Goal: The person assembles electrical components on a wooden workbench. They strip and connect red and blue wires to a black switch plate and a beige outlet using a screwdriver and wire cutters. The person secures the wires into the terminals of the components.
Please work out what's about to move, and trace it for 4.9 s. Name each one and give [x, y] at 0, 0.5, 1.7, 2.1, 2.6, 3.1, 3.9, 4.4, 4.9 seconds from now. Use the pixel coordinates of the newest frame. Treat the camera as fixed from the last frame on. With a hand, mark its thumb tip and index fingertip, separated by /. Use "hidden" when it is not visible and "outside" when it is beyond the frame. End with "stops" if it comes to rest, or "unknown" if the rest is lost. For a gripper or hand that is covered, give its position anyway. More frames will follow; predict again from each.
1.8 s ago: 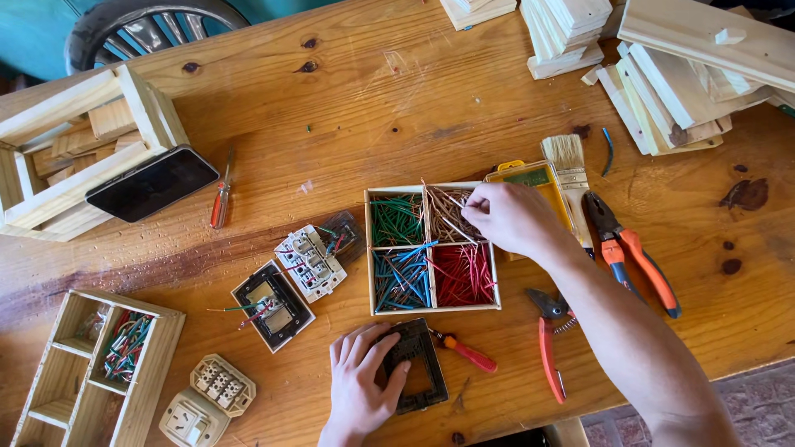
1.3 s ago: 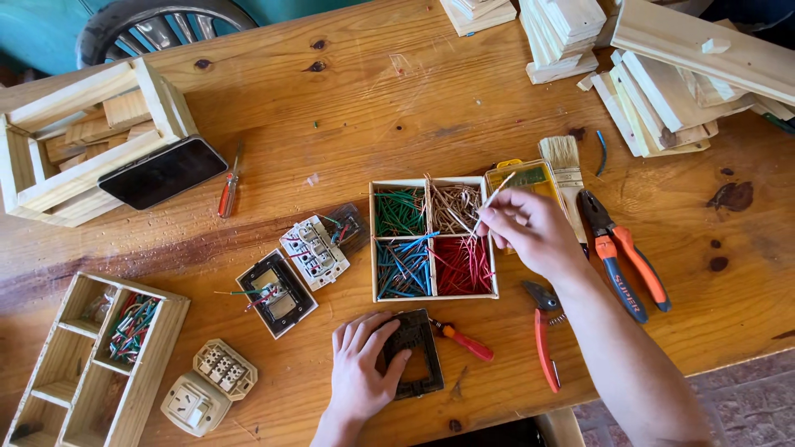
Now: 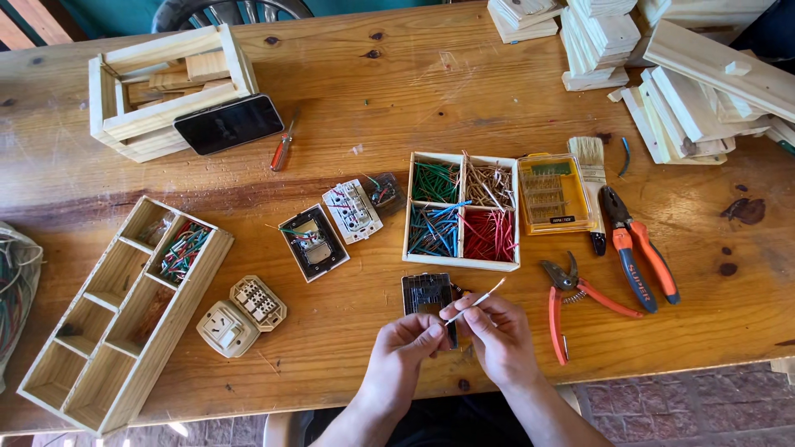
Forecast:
short pale brown wire: [475, 303] [469, 309] [437, 327] [436, 325] [436, 327] [452, 317] [459, 301] [454, 293] [440, 298]
left hand: [441, 324]/[442, 336] [441, 331]/[434, 321] [433, 330]/[424, 312] [429, 325]/[426, 328] [424, 325]/[416, 330] [373, 312]/[370, 315] outside [410, 347]/[401, 289] [432, 341]/[415, 283]
right hand: [470, 314]/[457, 307] [465, 317]/[455, 308] [443, 331]/[440, 322] [442, 329]/[443, 320] [443, 331]/[444, 322] [461, 322]/[461, 314] [473, 307]/[465, 302] [459, 299]/[459, 295] [444, 298]/[449, 295]

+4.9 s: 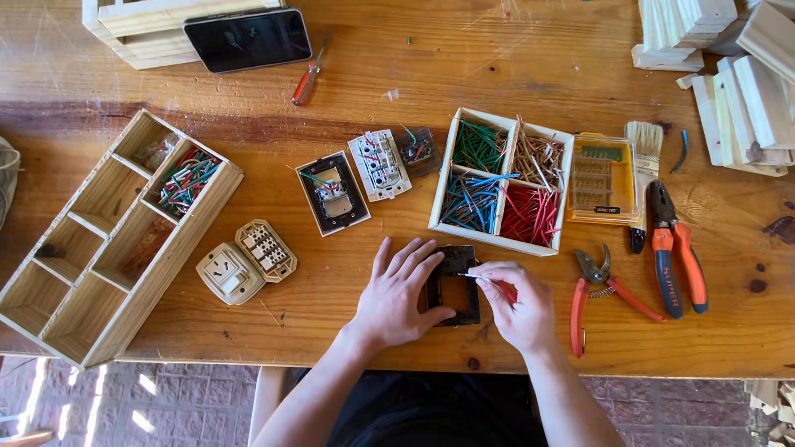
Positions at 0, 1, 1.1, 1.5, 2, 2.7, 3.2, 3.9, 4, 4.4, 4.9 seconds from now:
black switch plate: [452, 286] [453, 286] [453, 286] [453, 286] [452, 286] [459, 283] [463, 280] [465, 281] stops
short pale brown wire: [477, 277] [459, 277] [459, 277] [460, 279] hidden hidden [474, 286] stops
red-handled screwdriver with yellow collar: [503, 289] hidden hidden hidden hidden hidden hidden [518, 309] [514, 313] [506, 316] [499, 317]
right hand: [477, 276]/[483, 275] [463, 277]/[462, 278] [463, 278]/[460, 280] [463, 279]/[462, 281] [461, 277]/[459, 278] [463, 275]/[464, 278] [483, 280]/[482, 261] [522, 317]/[521, 303] [515, 325]/[514, 309] [502, 327]/[506, 307] [503, 324]/[502, 319]

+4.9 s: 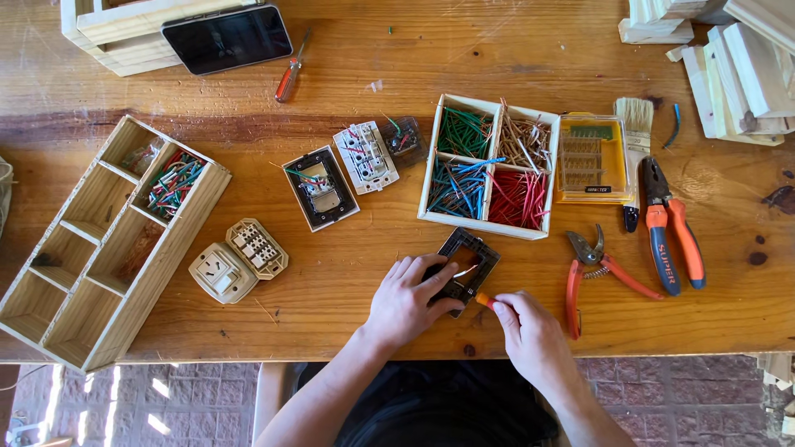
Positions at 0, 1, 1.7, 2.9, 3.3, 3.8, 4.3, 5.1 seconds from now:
red-handled screwdriver with yellow collar: [489, 302] [485, 300] [487, 306] [476, 298] [478, 295] [475, 293] [480, 296] [482, 303]
right hand: [496, 309]/[496, 304] [488, 304]/[490, 294] [479, 310]/[488, 294] [478, 286]/[476, 320] [469, 298]/[473, 290] [473, 283]/[469, 309] [458, 300]/[461, 299] [465, 283]/[470, 314]

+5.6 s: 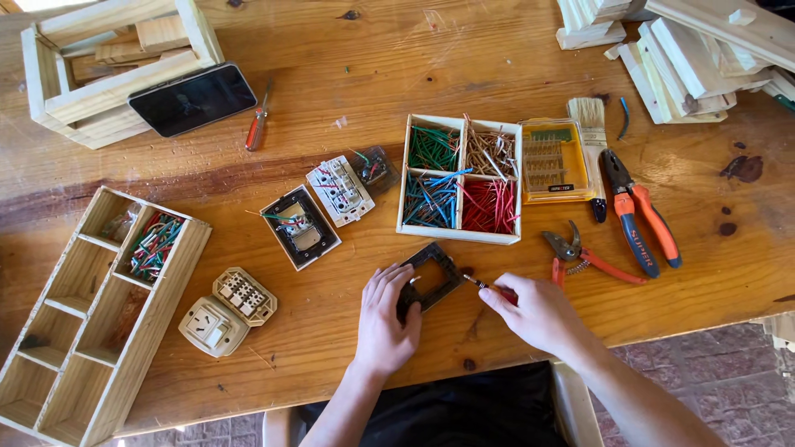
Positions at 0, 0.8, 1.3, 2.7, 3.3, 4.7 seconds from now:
black switch plate: [425, 281] [444, 282] [445, 280] [434, 293] [434, 287] [427, 288]
short red wire: hidden hidden [484, 198] hidden [445, 309] [428, 309]
left hand: [415, 305]/[414, 271] [424, 307]/[434, 275] [426, 304]/[435, 275] [429, 342]/[425, 343] [431, 329]/[414, 280] [426, 325]/[414, 282]
right hand: [480, 298]/[491, 314] [506, 200]/[497, 194] [502, 200]/[504, 194] [441, 347]/[438, 338] [431, 306]/[434, 303] [429, 307]/[423, 308]

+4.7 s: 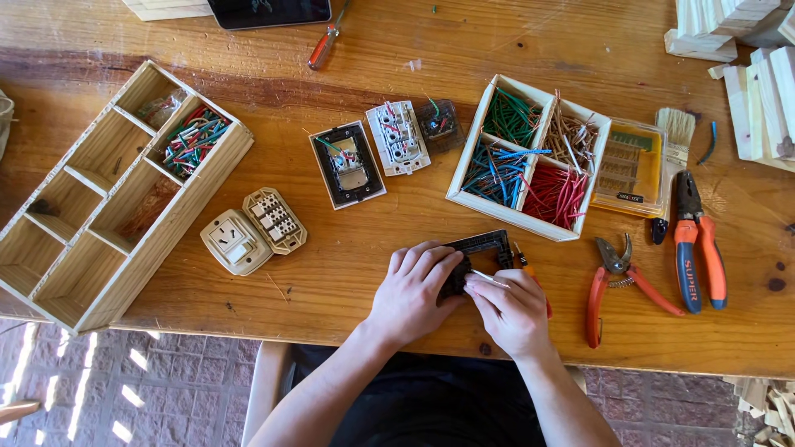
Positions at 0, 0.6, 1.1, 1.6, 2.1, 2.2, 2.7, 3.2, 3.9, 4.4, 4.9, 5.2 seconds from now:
short pale brown wire: [487, 278] [487, 278] [474, 257] [470, 259] [480, 259] stops
red-handled screwdriver with yellow collar: [530, 276] [530, 276] [530, 283] [527, 303] [519, 297] [517, 297] [514, 291] [509, 288] [515, 287] [515, 287] [511, 286] [508, 285]
left hand: [457, 300]/[460, 253] [455, 299]/[456, 252] [456, 294]/[454, 255] [460, 281]/[465, 270] [471, 280]/[470, 270] stops
right hand: [471, 283]/[467, 282] [466, 275]/[462, 273] [516, 288]/[539, 273] [528, 309]/[532, 295] [512, 305]/[517, 288] [510, 304]/[517, 288] [505, 297]/[513, 278] [505, 297]/[505, 283] [510, 296]/[513, 281] [508, 299]/[512, 280] [510, 282]/[503, 281] [511, 275]/[505, 292]

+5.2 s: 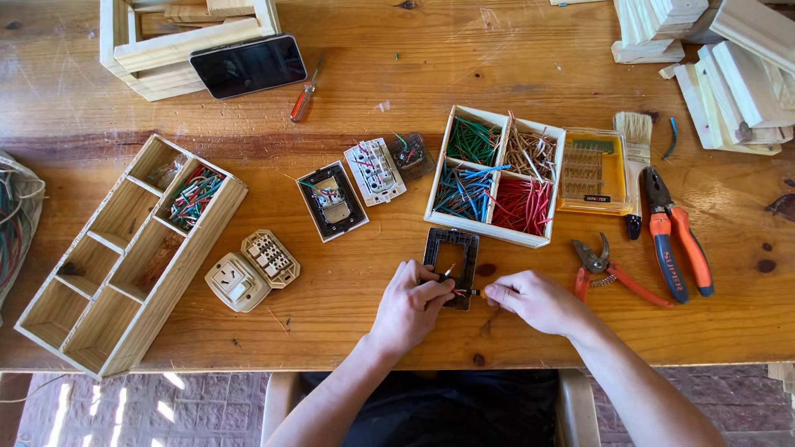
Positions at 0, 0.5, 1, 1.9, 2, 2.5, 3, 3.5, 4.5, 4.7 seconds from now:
black switch plate: [450, 268] [450, 269] [451, 269] [455, 277] [455, 277] [340, 271] [288, 226] stops
short pale brown wire: [448, 271] [448, 271] [448, 271] [446, 273] [444, 277] [325, 272] hidden hidden hidden hidden
red-handled screwdriver with yellow collar: [489, 294] [489, 298] [484, 299] [517, 317] [522, 315] [509, 308] [512, 299] [522, 295] [500, 294] [522, 261]
beige outlet with exposed terminals: [270, 258] [270, 258] [270, 258] [270, 258] [270, 258] [270, 258] [270, 258] [270, 258] [371, 295] [423, 288]
left hand: [451, 293]/[453, 288] [449, 294]/[453, 288] [451, 293]/[455, 287] [447, 302]/[445, 287] [453, 311]/[435, 288] [322, 292]/[312, 258] [262, 230]/[277, 180] [228, 202]/[230, 155] [382, 307]/[362, 263] [430, 302]/[428, 257]
right hand: [489, 284]/[488, 301] [487, 307]/[487, 296] [482, 296]/[505, 319] [500, 310]/[515, 339] [510, 303]/[518, 335] [497, 299]/[503, 325] [504, 289]/[503, 315] [514, 281]/[513, 308] [505, 302]/[490, 300] [519, 274]/[522, 247]

